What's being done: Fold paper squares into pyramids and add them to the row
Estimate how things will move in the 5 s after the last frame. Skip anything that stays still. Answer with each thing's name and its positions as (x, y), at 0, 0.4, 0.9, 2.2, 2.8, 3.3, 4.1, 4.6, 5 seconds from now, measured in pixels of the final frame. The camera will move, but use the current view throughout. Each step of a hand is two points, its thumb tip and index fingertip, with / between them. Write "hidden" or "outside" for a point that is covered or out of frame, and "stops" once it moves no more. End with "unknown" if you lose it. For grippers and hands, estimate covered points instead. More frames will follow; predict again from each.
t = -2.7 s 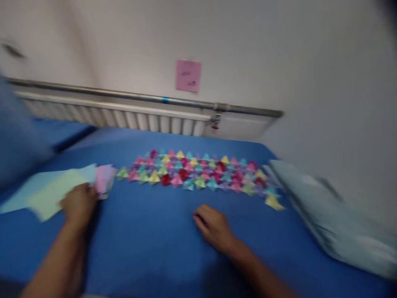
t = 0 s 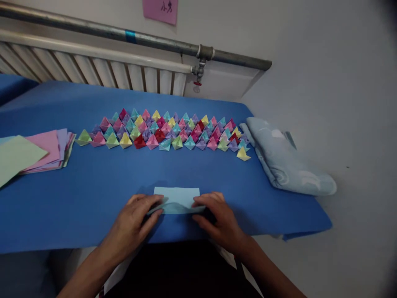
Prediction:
light blue origami paper: (177, 201) (177, 200) (177, 200) (165, 197) (164, 195) (167, 200) (176, 216) (177, 215) (177, 211)
left hand: (158, 211)/(164, 196) (160, 201)/(160, 180) (178, 218)/(184, 210) (167, 210)/(166, 214) (163, 210)/(176, 206) (172, 220)/(175, 211) (157, 209)/(163, 202) (164, 220)/(174, 217) (169, 221)/(174, 219)
right hand: (197, 212)/(194, 202) (197, 202)/(194, 186) (193, 206)/(188, 202) (191, 206)/(192, 211) (192, 207)/(192, 206) (193, 216)/(185, 209) (175, 202)/(166, 191) (193, 216)/(183, 208) (200, 213)/(192, 215)

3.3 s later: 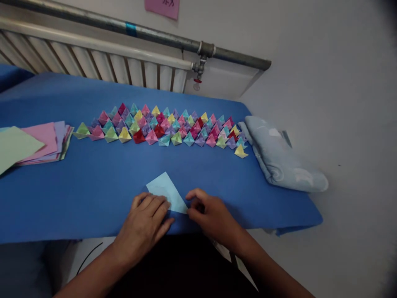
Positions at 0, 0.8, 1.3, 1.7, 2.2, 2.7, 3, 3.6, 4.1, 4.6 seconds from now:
light blue origami paper: (166, 193) (174, 208) (175, 208) (176, 204) (171, 198) (171, 199) (171, 197) (173, 202) (172, 192) (167, 204)
left hand: (171, 213)/(173, 204) (156, 201)/(161, 194) (163, 212)/(173, 210) (168, 214)/(172, 212) (168, 211)/(172, 212) (166, 209)/(168, 211) (163, 214)/(178, 208) (168, 217)/(172, 214) (161, 204)/(162, 201) (157, 204)/(156, 212)
right hand: (190, 209)/(183, 202) (173, 195)/(165, 185) (191, 209)/(181, 202) (198, 206)/(190, 208) (194, 206)/(191, 209) (192, 202)/(194, 207) (195, 203)/(191, 202) (188, 214)/(184, 213) (185, 208)/(180, 207) (187, 197)/(178, 196)

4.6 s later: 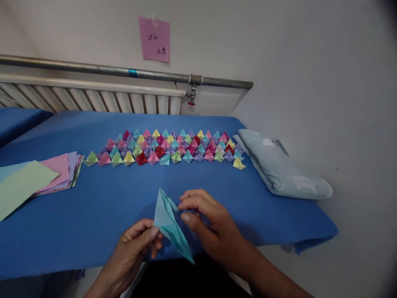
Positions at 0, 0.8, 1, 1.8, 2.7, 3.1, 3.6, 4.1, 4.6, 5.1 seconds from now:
light blue origami paper: (170, 223) (175, 218) (172, 215) (170, 219) (170, 225) (168, 223) (171, 228) (170, 224) (170, 220) (171, 219)
left hand: (160, 225)/(160, 233) (165, 218)/(168, 207) (172, 217)/(166, 197) (163, 217)/(171, 200) (163, 211)/(172, 205) (167, 214)/(163, 206) (167, 216)/(162, 228) (168, 210)/(161, 218) (159, 228)/(172, 222) (160, 227)/(164, 222)
right hand: (187, 214)/(178, 214) (182, 215)/(172, 218) (177, 215)/(167, 213) (181, 214)/(173, 189) (182, 217)/(169, 216) (188, 212)/(180, 199) (176, 217)/(177, 222) (179, 216)/(171, 208) (180, 213)/(175, 214) (185, 221)/(176, 216)

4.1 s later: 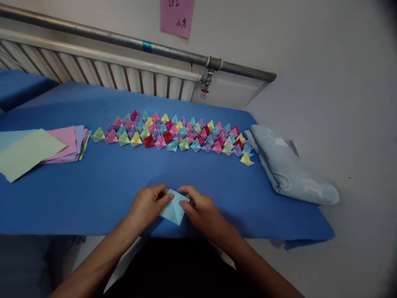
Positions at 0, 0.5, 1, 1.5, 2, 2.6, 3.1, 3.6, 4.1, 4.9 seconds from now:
left hand: (173, 194)/(166, 200) (163, 210)/(176, 205) (164, 209)/(169, 205) (162, 203)/(164, 204) (162, 200)/(159, 205) (162, 208)/(178, 204) (165, 214)/(175, 205) (167, 211)/(172, 204) (162, 206)/(167, 203) (161, 201)/(161, 204)
right hand: (183, 201)/(176, 193) (184, 198)/(179, 198) (189, 206)/(180, 200) (181, 199)/(181, 200) (180, 195)/(184, 199) (181, 194)/(187, 191) (182, 210)/(175, 203) (176, 210)/(171, 204) (176, 205)/(172, 205) (173, 200)/(174, 202)

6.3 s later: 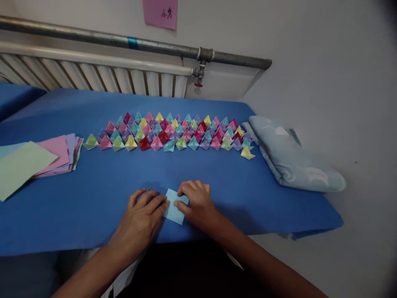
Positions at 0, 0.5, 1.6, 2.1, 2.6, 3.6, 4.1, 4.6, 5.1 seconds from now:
light blue origami paper: (176, 207) (174, 205) (182, 191) (181, 205) (180, 198) (180, 199) (182, 196) (183, 198) (178, 199)
left hand: (160, 208)/(171, 203) (166, 199)/(175, 189) (172, 191)/(178, 192) (173, 212)/(178, 207) (170, 203)/(170, 205) (171, 200)/(168, 203) (174, 208)/(184, 201) (170, 209)/(184, 200) (167, 214)/(181, 202)
right hand: (177, 200)/(179, 197) (194, 198)/(194, 190) (189, 190)/(182, 191) (191, 209)/(185, 206) (191, 200)/(191, 202) (190, 197)/(194, 201) (190, 197)/(193, 201) (192, 197)/(196, 199) (180, 196)/(174, 199)

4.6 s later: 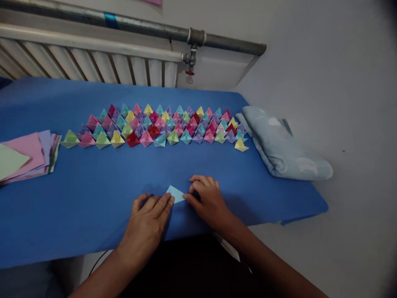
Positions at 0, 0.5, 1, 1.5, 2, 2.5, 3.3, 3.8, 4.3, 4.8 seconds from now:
light blue origami paper: (176, 195) (170, 197) (168, 198) (166, 201) (168, 196) (177, 195) (176, 195) (173, 186) (195, 171) (207, 177)
left hand: (162, 209)/(177, 198) (159, 214)/(173, 200) (156, 221)/(170, 206) (151, 225)/(158, 209) (160, 217)/(173, 201) (169, 209)/(176, 200) (168, 199)/(172, 194) (169, 190)/(171, 186) (194, 178)/(194, 172) (205, 175)/(200, 170)
right hand: (185, 194)/(189, 196) (172, 194)/(166, 198) (172, 191)/(168, 196) (169, 192)/(166, 195) (170, 191)/(168, 193) (182, 182)/(182, 181) (199, 191)/(198, 194) (200, 191)/(199, 193) (198, 178)/(199, 176) (215, 175)/(209, 169)

